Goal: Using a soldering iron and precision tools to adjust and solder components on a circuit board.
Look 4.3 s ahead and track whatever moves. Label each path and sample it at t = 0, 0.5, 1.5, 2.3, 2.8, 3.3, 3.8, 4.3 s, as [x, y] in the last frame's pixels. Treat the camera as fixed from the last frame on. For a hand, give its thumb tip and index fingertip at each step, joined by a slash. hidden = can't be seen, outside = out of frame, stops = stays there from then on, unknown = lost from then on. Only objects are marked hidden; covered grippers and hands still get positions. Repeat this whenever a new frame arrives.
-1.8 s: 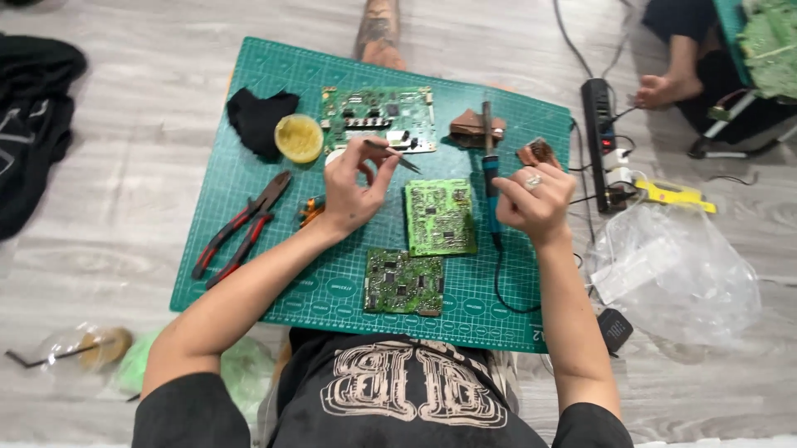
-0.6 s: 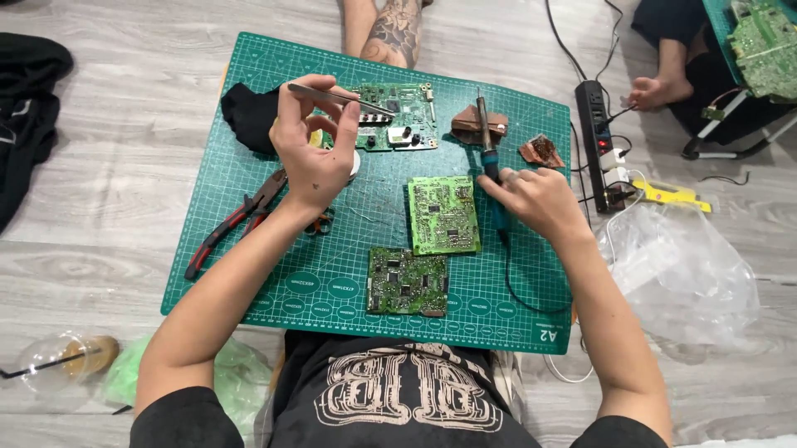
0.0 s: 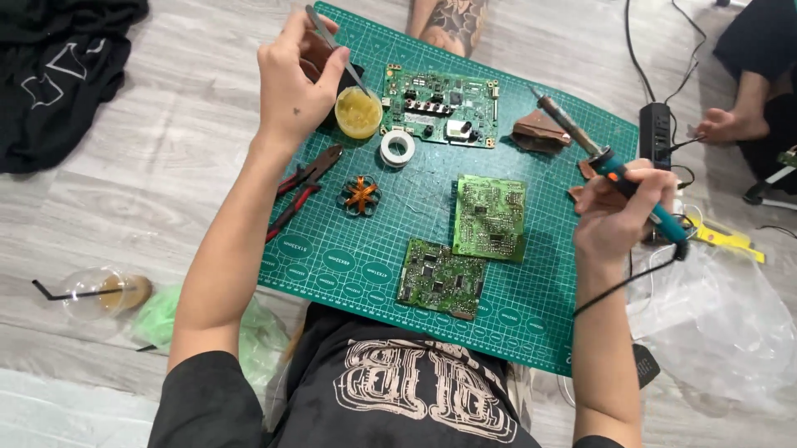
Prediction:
metal tweezers: [339, 52] [335, 69] [330, 63] [447, 128] [456, 159] [459, 165] stops
teal soldering iron: [606, 164] [615, 167] [614, 167] [624, 182] [604, 196] [590, 201] stops
left hand: [341, 49]/[337, 32] [338, 63]/[326, 42] [331, 59]/[319, 33] [450, 129]/[447, 120] [457, 159]/[460, 151] [457, 163]/[462, 157] stops
right hand: [655, 176]/[638, 180] [673, 179]/[635, 174] [669, 177]/[633, 174] [684, 175]/[650, 187] [674, 190]/[636, 200] [655, 185]/[619, 201] stops

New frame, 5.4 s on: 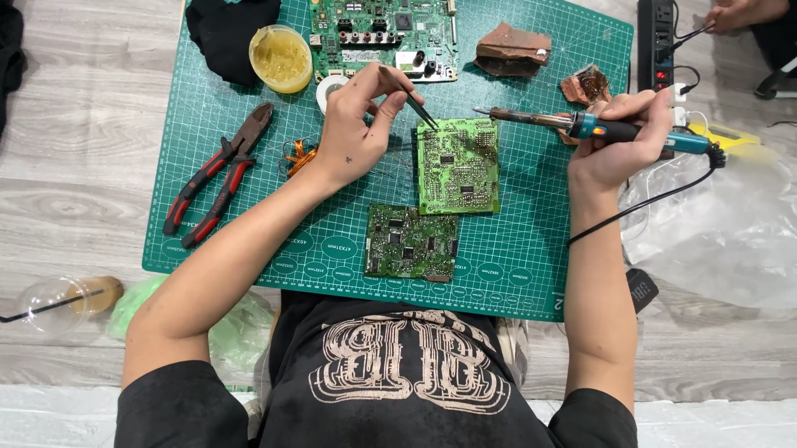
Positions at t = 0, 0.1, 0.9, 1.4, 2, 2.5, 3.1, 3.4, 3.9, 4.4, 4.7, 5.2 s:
right hand: [672, 100]/[624, 122] [671, 100]/[624, 123] [672, 100]/[624, 123] [672, 99]/[624, 121] [671, 99]/[624, 121] [670, 100]/[624, 123] [671, 100]/[624, 122] [671, 100]/[623, 122] [671, 100]/[624, 122] [663, 97]/[619, 120] [653, 95]/[611, 121] [653, 94]/[611, 120]

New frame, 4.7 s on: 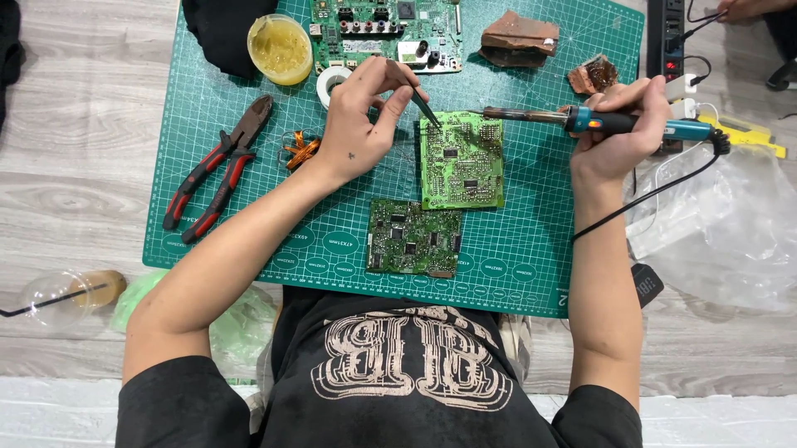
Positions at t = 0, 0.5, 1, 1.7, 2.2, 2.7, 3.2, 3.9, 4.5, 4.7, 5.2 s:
metal tweezers: [417, 98] [417, 99] [416, 99] [415, 96] [395, 84] [394, 91] stops
teal soldering iron: [580, 119] [579, 119] [580, 118] [568, 119] [555, 123] [555, 123] [556, 122] [562, 121] stops
left hand: [411, 87]/[414, 83] [410, 87]/[415, 82] [410, 85]/[415, 80] [413, 90]/[418, 84] [390, 79]/[394, 66] stops
right hand: [664, 86]/[619, 113] [664, 85]/[619, 112] [666, 84]/[618, 110] [646, 82]/[611, 106] [627, 80]/[592, 112] [627, 79]/[591, 109] [630, 80]/[597, 106] [636, 80]/[602, 107] stops

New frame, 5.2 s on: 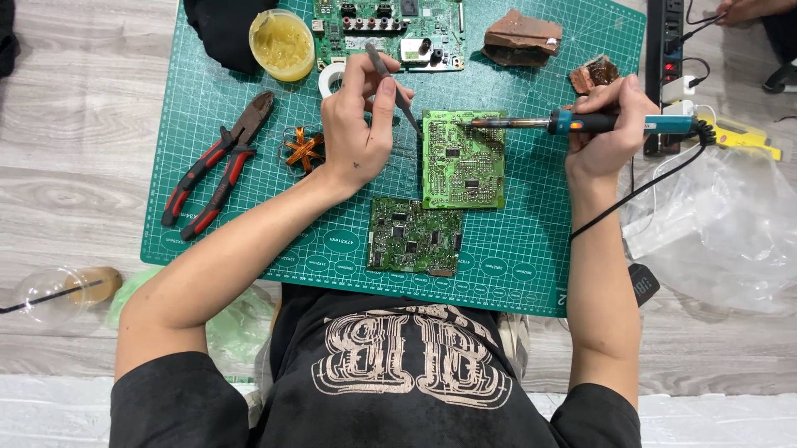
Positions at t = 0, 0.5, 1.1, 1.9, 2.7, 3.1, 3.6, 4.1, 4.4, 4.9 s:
metal tweezers: [394, 88] [392, 89] [392, 89] [394, 90] [396, 90] [395, 90] [394, 90] [356, 51] [363, 49] [380, 57]
left hand: [390, 80]/[394, 66] [389, 81]/[393, 65] [390, 82]/[392, 65] [391, 81]/[393, 66] [393, 81]/[395, 66] [393, 81]/[395, 66] [392, 82]/[395, 65] [359, 47]/[339, 13] [364, 44]/[357, 28] [380, 55]/[379, 48]
right hand: [635, 82]/[598, 108] [634, 82]/[600, 109] [634, 83]/[599, 109] [620, 79]/[581, 109] [622, 80]/[583, 109] [620, 80]/[581, 108] [619, 78]/[579, 108] [633, 83]/[598, 107] [648, 84]/[605, 107] [652, 86]/[609, 110]

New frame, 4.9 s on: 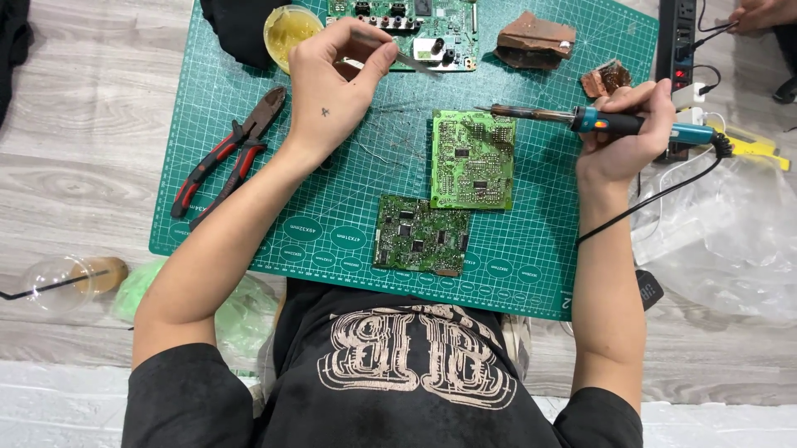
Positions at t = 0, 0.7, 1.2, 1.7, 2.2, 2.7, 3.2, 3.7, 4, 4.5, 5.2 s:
metal tweezers: [392, 53] [431, 94] stops
teal soldering iron: [587, 119] [615, 111] [628, 116] [690, 120] [670, 118] [678, 125] [665, 128] [661, 126] [662, 125] [661, 125] [650, 124]
thin piece of solder wire: hidden hidden [400, 154] [400, 154] [400, 154] [400, 154] [392, 163] [403, 167] [408, 172] [434, 121] [430, 101]
left hand: [393, 51]/[392, 43] [407, 94]/[415, 89] [372, 132]/[372, 134] [359, 143]/[359, 152] [354, 145]/[358, 151] [357, 143]/[361, 148] [360, 150]/[372, 143] [387, 163]/[385, 161] [389, 165]/[389, 158] [414, 117]/[410, 109] [412, 92]/[407, 91]
right hand: [669, 87]/[624, 111] [711, 104]/[655, 111] [733, 115]/[676, 113] [779, 138]/[712, 133] [760, 116]/[690, 122] [763, 151]/[699, 140] [769, 154]/[711, 144] [765, 148]/[704, 139] [765, 148]/[703, 140] [767, 147]/[704, 140] [755, 141]/[696, 132]

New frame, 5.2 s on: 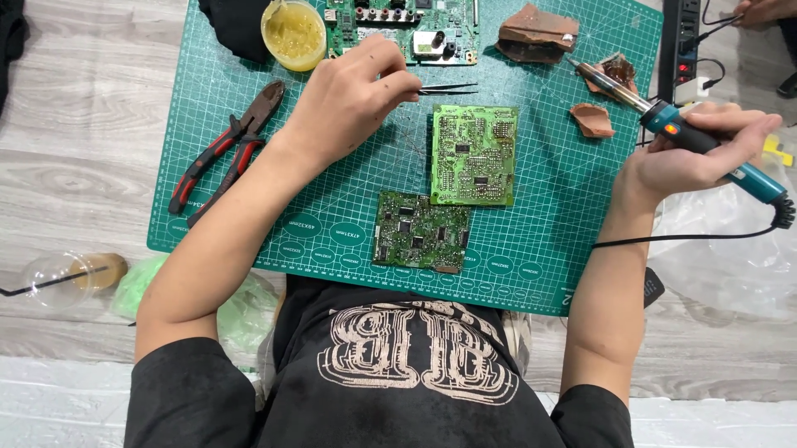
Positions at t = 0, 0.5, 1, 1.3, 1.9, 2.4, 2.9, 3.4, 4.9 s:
teal soldering iron: [660, 118] [599, 116] [579, 122] [573, 121] [568, 122] stops
thin piece of solder wire: [433, 93] [447, 108] stops
left hand: [415, 84]/[410, 83] [416, 99]/[424, 102] [422, 99]/[429, 100] stops
right hand: [769, 137]/[708, 127] [681, 83]/[643, 110] [656, 82]/[623, 113] [648, 81]/[614, 109] [644, 81]/[608, 110] stops

